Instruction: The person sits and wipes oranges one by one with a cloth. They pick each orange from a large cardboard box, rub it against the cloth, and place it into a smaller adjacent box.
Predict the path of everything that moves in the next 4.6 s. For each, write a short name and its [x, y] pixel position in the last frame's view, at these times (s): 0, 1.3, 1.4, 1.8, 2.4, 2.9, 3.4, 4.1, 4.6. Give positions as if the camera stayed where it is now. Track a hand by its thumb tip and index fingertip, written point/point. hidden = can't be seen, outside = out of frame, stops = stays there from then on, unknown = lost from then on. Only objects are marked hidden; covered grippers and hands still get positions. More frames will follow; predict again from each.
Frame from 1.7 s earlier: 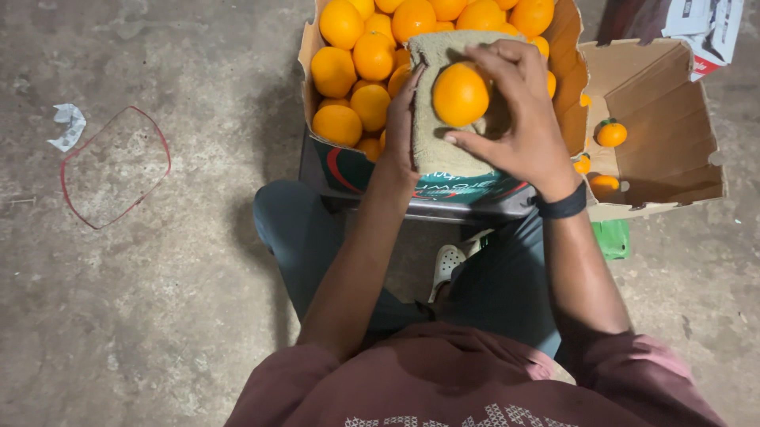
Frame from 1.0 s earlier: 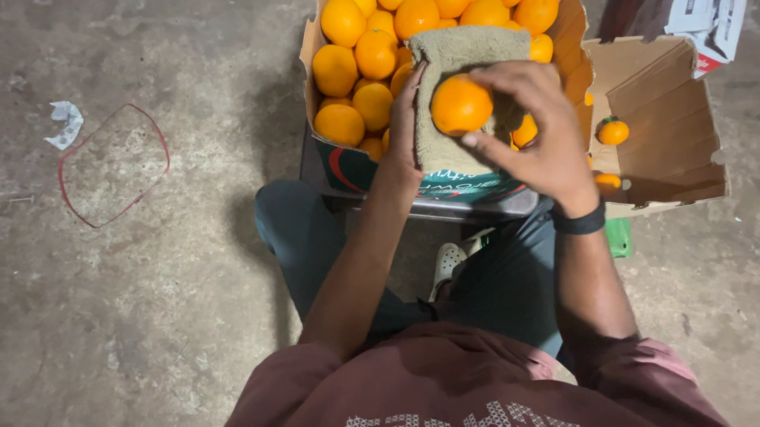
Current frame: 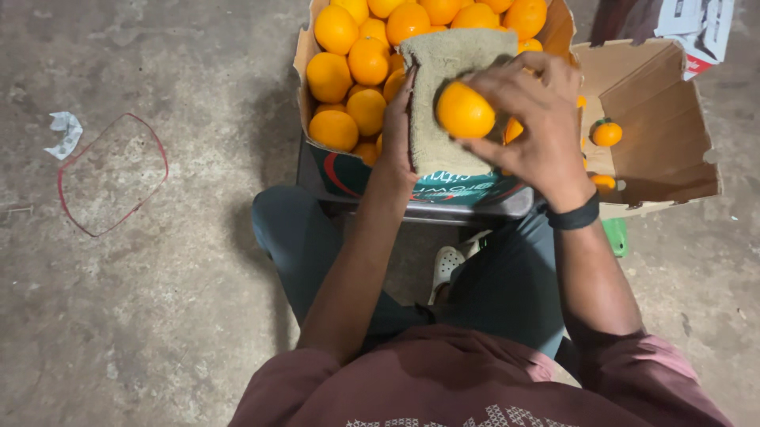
deep-colored orange: [465, 109] [451, 137] [461, 104] [459, 126] [446, 101] [461, 80] [453, 120] [462, 103] [447, 120]
right hand: [464, 136]/[471, 77] [461, 164]/[449, 100] [459, 135]/[461, 69] [458, 146]/[455, 91] [436, 136]/[459, 71] [452, 119]/[460, 61] [446, 148]/[455, 84] [459, 131]/[469, 68] [449, 155]/[448, 84]

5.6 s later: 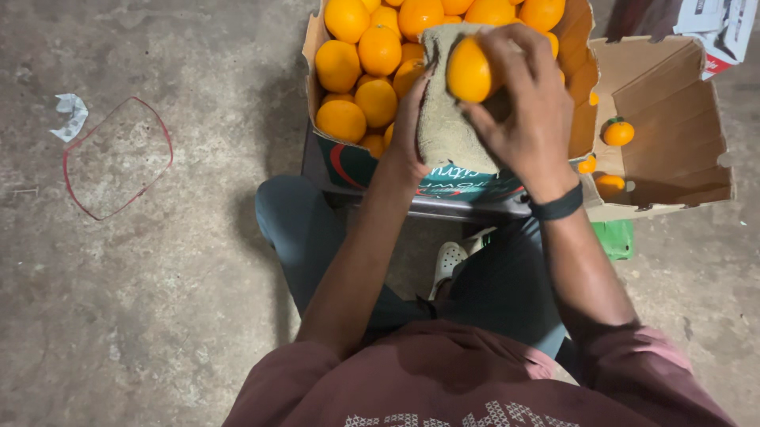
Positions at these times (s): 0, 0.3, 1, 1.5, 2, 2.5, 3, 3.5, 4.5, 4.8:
deep-colored orange: [474, 69] [464, 113] [467, 94] [462, 98] [479, 81] [473, 79] [469, 98] [455, 119] [471, 89] [456, 106]
left hand: [431, 69]/[463, 62] [424, 67]/[458, 61] [439, 87]/[458, 61] [431, 63]/[468, 61] [434, 62]/[468, 56] [432, 64]/[469, 57] [433, 66]/[467, 63] [424, 62]/[460, 61] [429, 65]/[463, 58] [421, 65]/[454, 64]
right hand: [458, 114]/[484, 41] [463, 138]/[474, 76] [465, 132]/[476, 62] [462, 127]/[482, 66] [479, 121]/[488, 65] [472, 114]/[479, 61] [462, 132]/[475, 72] [457, 148]/[458, 87] [467, 118]/[473, 62] [462, 137]/[452, 95]

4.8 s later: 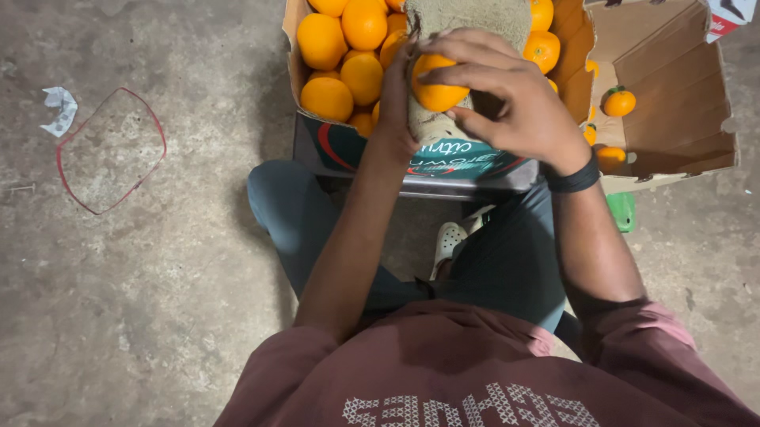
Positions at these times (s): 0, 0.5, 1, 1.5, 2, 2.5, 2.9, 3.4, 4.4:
deep-colored orange: [441, 81] [444, 91] [463, 75] [454, 69] [464, 71] [460, 50] [465, 61] [464, 122] [524, 62]
left hand: [407, 42]/[442, 39] [412, 37]/[452, 35] [416, 37]/[453, 27] [415, 42]/[456, 32] [420, 41]/[455, 31] [415, 39]/[455, 31] [420, 39]/[455, 29] [408, 38]/[454, 29] [390, 42]/[425, 20]
right hand: [450, 114]/[436, 69] [454, 129]/[440, 71] [452, 102]/[467, 43] [453, 104]/[460, 40] [469, 87]/[480, 35] [474, 89]/[460, 41] [459, 86]/[484, 31] [459, 155]/[483, 109] [507, 74]/[505, 35]

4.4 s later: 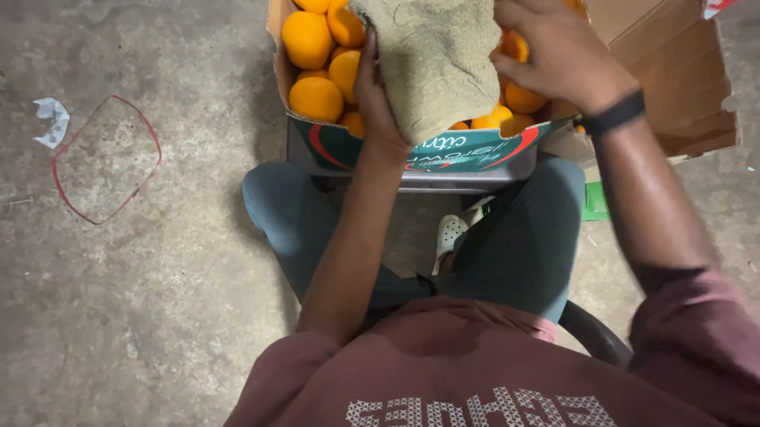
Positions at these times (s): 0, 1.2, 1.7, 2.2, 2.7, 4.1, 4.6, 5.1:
yellowish orange: hidden hidden [437, 88] [444, 56] [447, 58] [441, 53] [442, 46] [443, 55]
left hand: [370, 40]/[406, 13] [368, 33]/[406, 5] [390, 35]/[439, 25] [389, 33]/[438, 21] [387, 37]/[435, 24] [388, 33]/[433, 12] [391, 33]/[427, 11] [407, 34]/[439, 21]

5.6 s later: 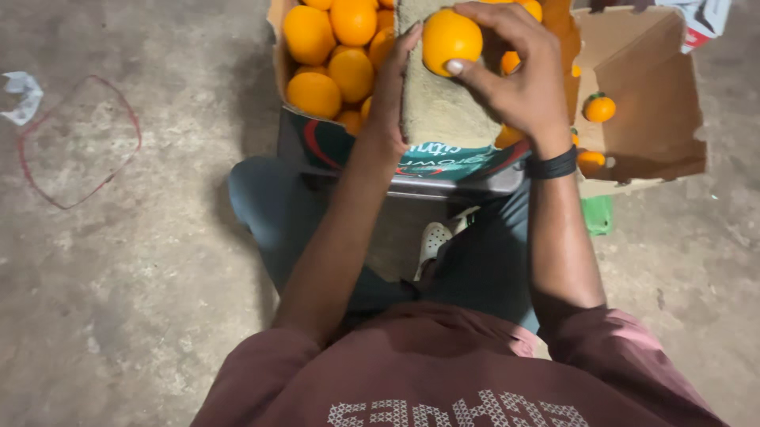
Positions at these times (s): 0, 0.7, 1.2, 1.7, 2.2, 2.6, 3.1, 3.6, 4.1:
yellowish orange: [452, 42] [455, 37] [445, 54] [448, 57] [448, 72] [445, 61] [462, 53] [457, 73] [461, 40]
left hand: [413, 33]/[449, 24] [396, 28]/[441, 17] [396, 32]/[437, 21] [401, 30]/[445, 25] [408, 32]/[451, 25] [400, 32]/[447, 19] [403, 30]/[448, 20] [410, 29]/[448, 19] [411, 30]/[452, 21]
right hand: [454, 66]/[463, 15] [449, 48]/[471, 14] [447, 81]/[463, 37] [473, 34]/[483, 45] [453, 60]/[472, 48] [434, 88]/[460, 35] [486, 43]/[486, 20] [465, 81]/[462, 32] [457, 57]/[477, 12]

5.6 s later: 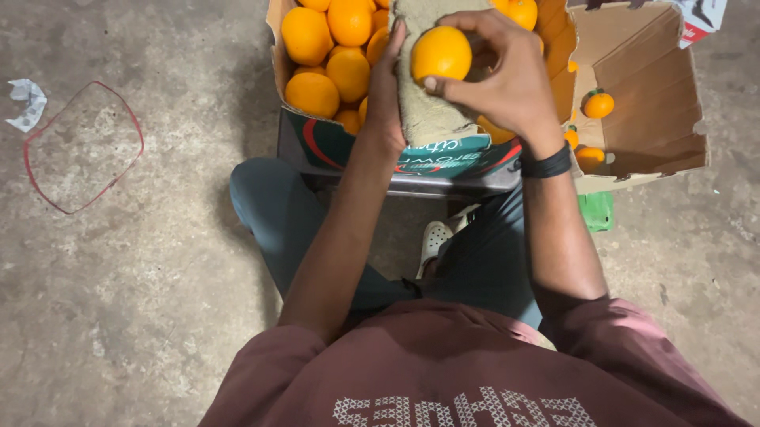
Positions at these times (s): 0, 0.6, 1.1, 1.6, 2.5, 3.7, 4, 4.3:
yellowish orange: [441, 57] [464, 86] [463, 65] [454, 61] [457, 45] [460, 55] [453, 73] [450, 68]
left hand: [399, 27]/[443, 23] [404, 26]/[449, 17] [403, 28]/[447, 19] [418, 31]/[458, 25] stops
right hand: [437, 83]/[452, 30] [459, 119]/[451, 54] [455, 98]/[467, 23] [441, 94]/[475, 23] [448, 85]/[465, 25] [459, 94]/[467, 32] [454, 105]/[464, 39] [452, 102]/[464, 45]

